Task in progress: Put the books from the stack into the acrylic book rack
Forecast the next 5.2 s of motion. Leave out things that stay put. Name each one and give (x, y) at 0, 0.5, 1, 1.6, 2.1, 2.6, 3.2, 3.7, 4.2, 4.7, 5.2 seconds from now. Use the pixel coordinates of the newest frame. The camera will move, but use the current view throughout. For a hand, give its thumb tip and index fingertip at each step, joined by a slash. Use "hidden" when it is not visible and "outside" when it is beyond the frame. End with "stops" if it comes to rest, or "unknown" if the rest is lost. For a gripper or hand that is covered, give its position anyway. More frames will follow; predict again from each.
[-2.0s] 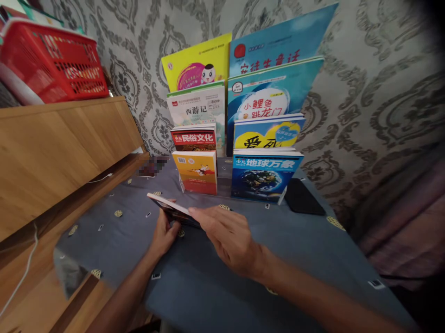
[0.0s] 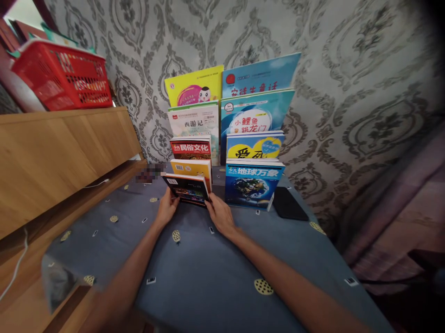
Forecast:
orange and black book with lion cover: (188, 191) (187, 193) (182, 204) (186, 235) stops
left hand: (180, 197)/(179, 188) (179, 198)/(177, 188) (178, 206)/(180, 203) (171, 222)/(184, 214) (173, 223)/(185, 218) (170, 223)/(184, 217) (177, 226)/(182, 215) (178, 223)/(184, 217) (214, 226)/(204, 217) (210, 221)/(203, 219) (213, 224)/(204, 220)
right hand: (207, 202)/(204, 202) (206, 202)/(202, 201) (209, 211)/(202, 206) (214, 228)/(201, 225) (187, 219)/(177, 208) (207, 220)/(203, 210) (196, 243)/(199, 216) (196, 272)/(191, 262) (198, 283)/(199, 295) (225, 217)/(219, 223) (216, 217)/(211, 213)

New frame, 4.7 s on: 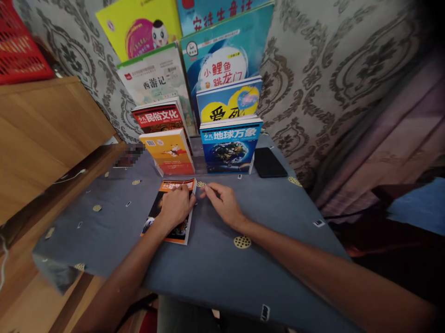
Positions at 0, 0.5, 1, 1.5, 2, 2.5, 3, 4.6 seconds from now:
left hand: (192, 193)/(186, 193) (196, 195)/(187, 193) (164, 189)/(171, 184) (164, 190)/(170, 184) (165, 190)/(170, 184) (165, 190)/(171, 185) (195, 194)/(185, 187) (166, 240)/(172, 225)
right hand: (204, 187)/(199, 194) (198, 188)/(193, 186) (192, 200)/(188, 197) (156, 263)/(147, 260) (182, 244)/(171, 239) (188, 193)/(183, 188) (200, 177)/(190, 173) (187, 193)/(180, 191)

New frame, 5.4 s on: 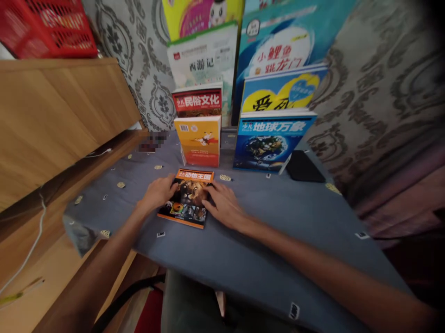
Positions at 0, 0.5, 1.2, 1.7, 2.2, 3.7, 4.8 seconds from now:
orange and black book with lion cover: (188, 197) (186, 196) (180, 178) (182, 143) (194, 135) (199, 144) (204, 146)
left hand: (176, 185)/(177, 179) (175, 180)/(177, 175) (165, 166)/(166, 165) (151, 123)/(159, 125) (156, 116)/(175, 119) (176, 125)/(182, 129) (182, 145)/(183, 135)
right hand: (203, 202)/(199, 195) (205, 197)/(204, 180) (207, 185)/(202, 187) (211, 153)/(202, 151) (220, 144)/(211, 141) (217, 155)/(215, 141) (217, 157)/(220, 144)

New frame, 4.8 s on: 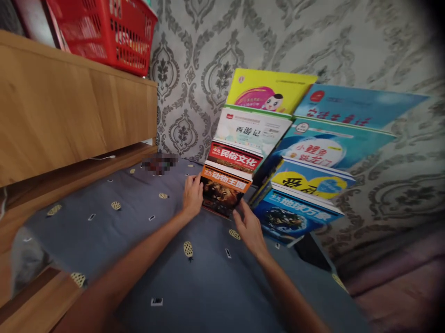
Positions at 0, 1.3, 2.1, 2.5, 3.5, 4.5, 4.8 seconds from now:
red and black book with Great Wall cover: (159, 165) (159, 165) (159, 164) (160, 171) (163, 182) (156, 207) (160, 222)
left hand: (200, 183)/(204, 174) (181, 184)/(182, 179) (163, 174)/(161, 175) (163, 178)/(159, 180) (160, 180)/(153, 176) (166, 198)/(166, 189) (171, 212)/(172, 200)
right hand: (233, 209)/(236, 195) (230, 222)/(237, 211) (215, 233)/(205, 230) (216, 233)/(207, 230) (216, 232)/(207, 231) (214, 235)/(204, 231) (212, 234)/(202, 229)

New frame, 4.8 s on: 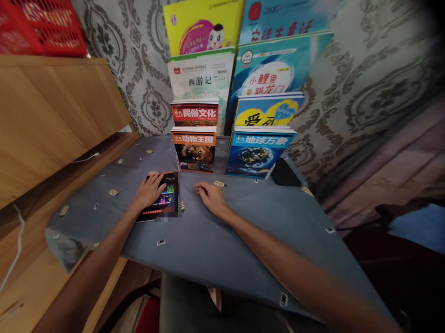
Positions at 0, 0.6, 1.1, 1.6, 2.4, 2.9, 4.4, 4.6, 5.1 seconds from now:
red and black book with Great Wall cover: (159, 196) (192, 216) (221, 233) (220, 235) (223, 247) (204, 225) (212, 222) (213, 221) (218, 219)
left hand: (164, 184)/(163, 176) (194, 201)/(193, 188) (204, 203)/(208, 188) (212, 207)/(213, 195) (236, 279)/(230, 238) (221, 253)/(210, 224) (201, 233)/(191, 207) (194, 222)/(186, 201) (204, 236)/(198, 211)
right hand: (200, 190)/(191, 188) (238, 195)/(234, 187) (208, 221)/(203, 204) (228, 221)/(228, 201) (230, 241)/(228, 216) (198, 215)/(194, 204) (226, 262)/(212, 260) stops

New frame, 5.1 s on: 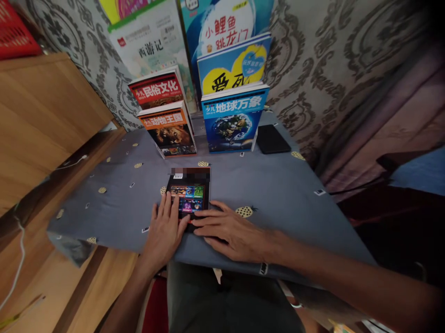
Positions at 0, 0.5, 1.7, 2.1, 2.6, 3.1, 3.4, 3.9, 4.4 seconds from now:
red and black book with Great Wall cover: (188, 197) (191, 203) (163, 192) (171, 188) (177, 196) (177, 203) stops
left hand: (186, 216)/(179, 194) (204, 250)/(189, 205) (122, 193)/(121, 198) (154, 152)/(150, 159) (178, 160)/(175, 171) (159, 187)/(162, 179) (159, 194)/(162, 182) (159, 194)/(162, 182) (160, 190)/(164, 177)
right hand: (205, 240)/(191, 238) (209, 194)/(202, 185) (207, 192)/(203, 195) (198, 208)/(200, 209) (198, 215)/(210, 223) (200, 215)/(208, 226) (168, 215)/(161, 210) (173, 198)/(167, 183) (193, 173)/(183, 170)

